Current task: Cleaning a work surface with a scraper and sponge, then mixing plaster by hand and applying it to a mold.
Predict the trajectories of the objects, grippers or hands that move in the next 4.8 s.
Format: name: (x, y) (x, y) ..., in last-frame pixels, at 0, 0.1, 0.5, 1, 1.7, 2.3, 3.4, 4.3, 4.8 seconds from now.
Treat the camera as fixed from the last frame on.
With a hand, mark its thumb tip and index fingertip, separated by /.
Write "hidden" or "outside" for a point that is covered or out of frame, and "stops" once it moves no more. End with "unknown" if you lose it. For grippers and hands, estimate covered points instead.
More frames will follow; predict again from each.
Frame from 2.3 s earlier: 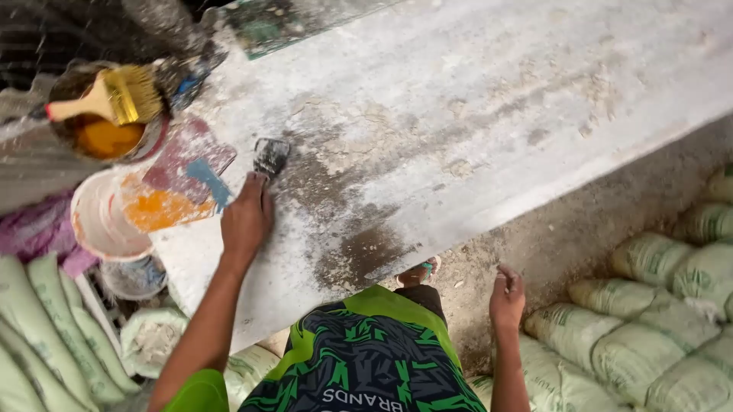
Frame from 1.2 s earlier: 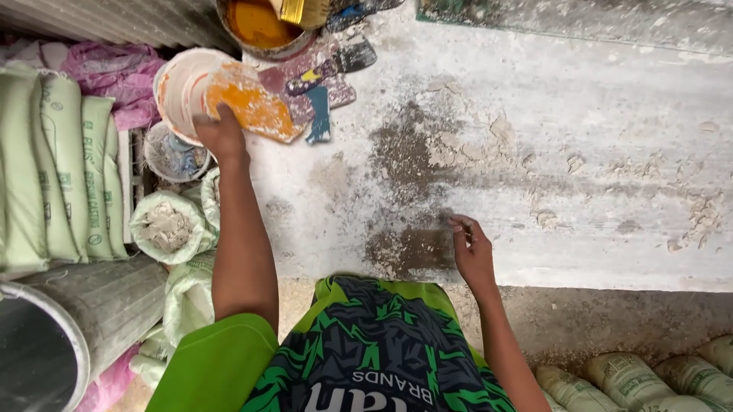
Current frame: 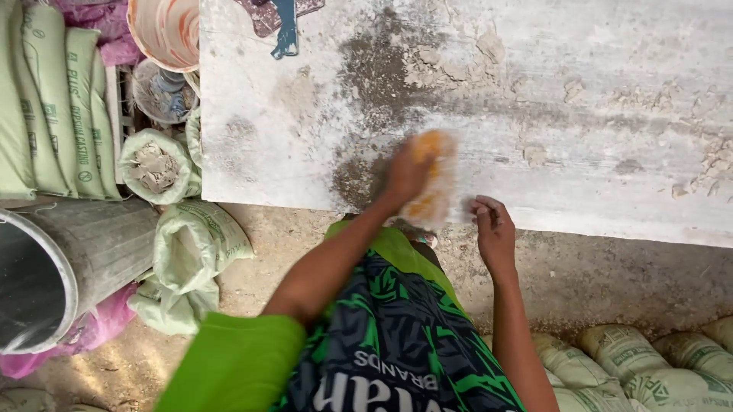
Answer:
orange plastic scraper: (431, 177) (456, 172) (288, 177) (461, 97) (426, 35) (386, 120) (470, 153) (418, 54) outside
left hand: (440, 153)/(420, 141) (465, 150)/(447, 132) (266, 161)/(248, 159) (475, 55)/(456, 45) outside (393, 86)/(353, 85) (464, 132)/(457, 142) (408, 37)/(395, 31) outside
right hand: (484, 209)/(479, 198) (499, 209)/(494, 199) (593, 272)/(590, 262) (597, 216)/(589, 205) (655, 214)/(646, 211) (661, 213)/(647, 207) outside outside outside

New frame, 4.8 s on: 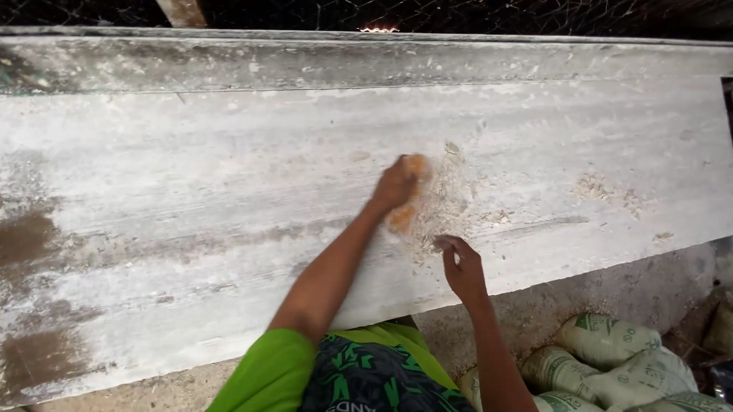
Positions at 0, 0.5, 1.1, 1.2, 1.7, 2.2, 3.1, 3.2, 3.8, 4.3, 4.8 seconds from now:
orange plastic scraper: (409, 195) (314, 170) (391, 205) (355, 250) (498, 211) (452, 271) (547, 204) (589, 199) (453, 200) (604, 159) (601, 138)
left hand: (423, 169)/(415, 151) (296, 148)/(287, 147) (379, 190)/(374, 199) (341, 237)/(325, 237) (499, 188)/(479, 175) (455, 252)/(431, 239) (548, 184)/(538, 180) (600, 180)/(579, 166) (445, 188)/(432, 189) (600, 144)/(596, 130) (611, 113)/(598, 108)
right hand: (446, 245)/(434, 237) (554, 260)/(547, 253) (588, 233)/(584, 227) (594, 235)/(588, 231) (619, 225)/(606, 220) (600, 291)/(593, 297) (674, 263)/(661, 258) (690, 243)/(677, 239) (692, 237)/(680, 233) (679, 218)/(665, 216) (709, 227)/(695, 223)

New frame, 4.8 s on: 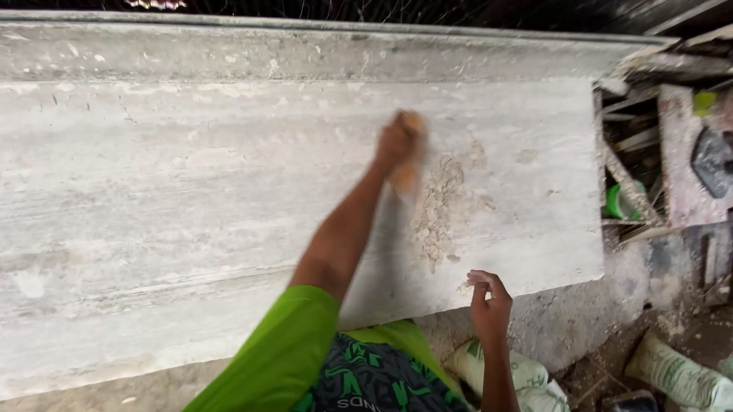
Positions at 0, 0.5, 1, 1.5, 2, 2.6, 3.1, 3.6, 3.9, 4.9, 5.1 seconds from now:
orange plastic scraper: (408, 153) (191, 320) (467, 250) (514, 259) (361, 265) (435, 193) (445, 154) (380, 121) (487, 116) (546, 178) (584, 147)
left hand: (412, 124)/(406, 115) (175, 299)/(157, 297) (467, 229)/(455, 226) (521, 242)/(503, 227) (352, 246)/(335, 245) (425, 186)/(422, 175) (446, 130)/(434, 118) (374, 99)/(368, 87) (492, 93)/(485, 84) (549, 173)/(540, 167) (583, 129)/(571, 119)
right hand: (482, 281)/(472, 273) (528, 311)/(522, 305) (607, 263)/(599, 258) (602, 301)/(596, 297) (600, 317)/(595, 308) (592, 246)/(586, 236) (604, 236)/(613, 236) (605, 232)/(609, 234) (603, 232)/(606, 236) (593, 237)/(604, 235) (599, 239)/(609, 235)

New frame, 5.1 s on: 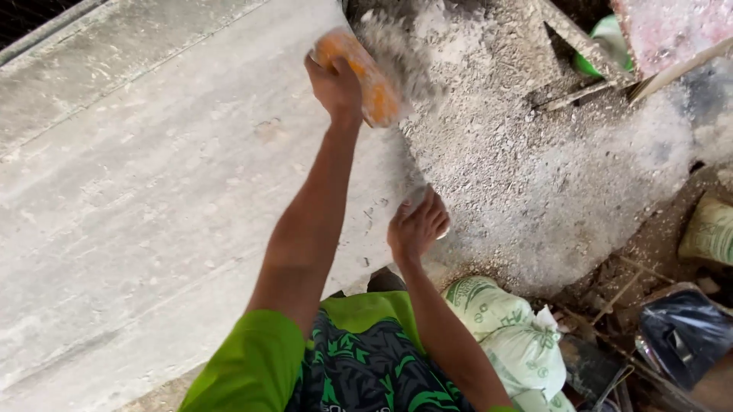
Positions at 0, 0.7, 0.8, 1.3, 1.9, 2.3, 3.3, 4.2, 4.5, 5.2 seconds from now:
orange plastic scraper: (360, 78) (317, 298) (381, 230) (324, 317) outside outside outside outside outside hidden
left hand: (337, 57)/(319, 49) (294, 274)/(287, 278) (355, 206)/(351, 204) (302, 287)/(304, 278) outside outside outside outside outside outside
right hand: (408, 200)/(430, 185) (423, 193)/(435, 177) (446, 188)/(454, 173) (501, 225)/(508, 213) (214, 310)/(210, 284) outside outside outside outside outside

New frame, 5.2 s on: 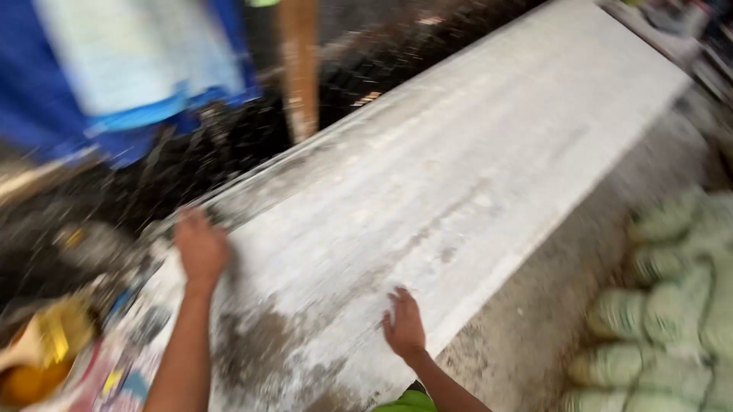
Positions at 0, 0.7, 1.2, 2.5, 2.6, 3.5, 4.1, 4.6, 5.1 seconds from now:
long bright green cornice mold: (361, 124) (351, 149) (448, 207) (489, 268) (486, 267) (484, 262) (528, 209) stops
long olive green cornice mold: hidden (284, 181) (284, 181) (284, 181) (284, 181) (284, 181) (284, 181) (367, 134) (444, 200)
left hand: (215, 229)/(201, 209) (216, 235)/(198, 236) (317, 369)/(317, 356) outside outside (355, 403)/(333, 384) (240, 202)/(220, 183) (250, 212)/(235, 217) (345, 353)/(347, 348)
right hand: (386, 311)/(388, 294) (384, 313)/(387, 293) (417, 301)/(415, 287) (495, 273)/(492, 278) (492, 271)/(485, 286) (486, 272)/(500, 281) (435, 249)/(429, 246) (442, 218)/(431, 226) (458, 193)/(464, 205)

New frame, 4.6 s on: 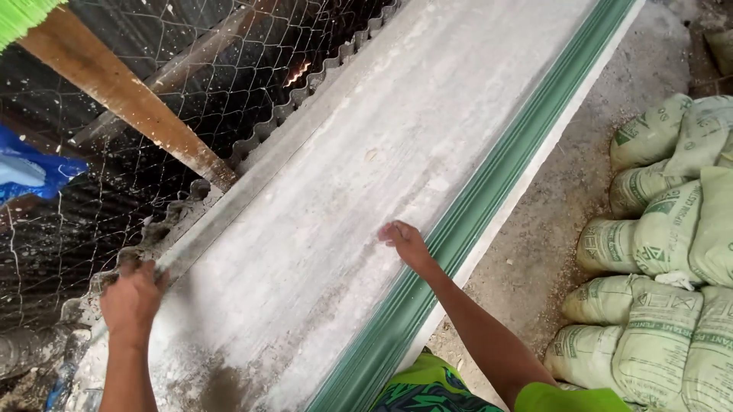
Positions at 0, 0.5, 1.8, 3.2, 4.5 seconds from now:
long olive green cornice mold: (281, 147) (385, 207) (339, 228) (299, 279) (299, 279)
left hand: (167, 271)/(152, 280) (309, 395)/(309, 390) (270, 361)/(252, 359) outside outside
right hand: (388, 226)/(380, 235) (405, 188)/(418, 194) (379, 203)/(395, 185) (316, 377)/(325, 381) outside

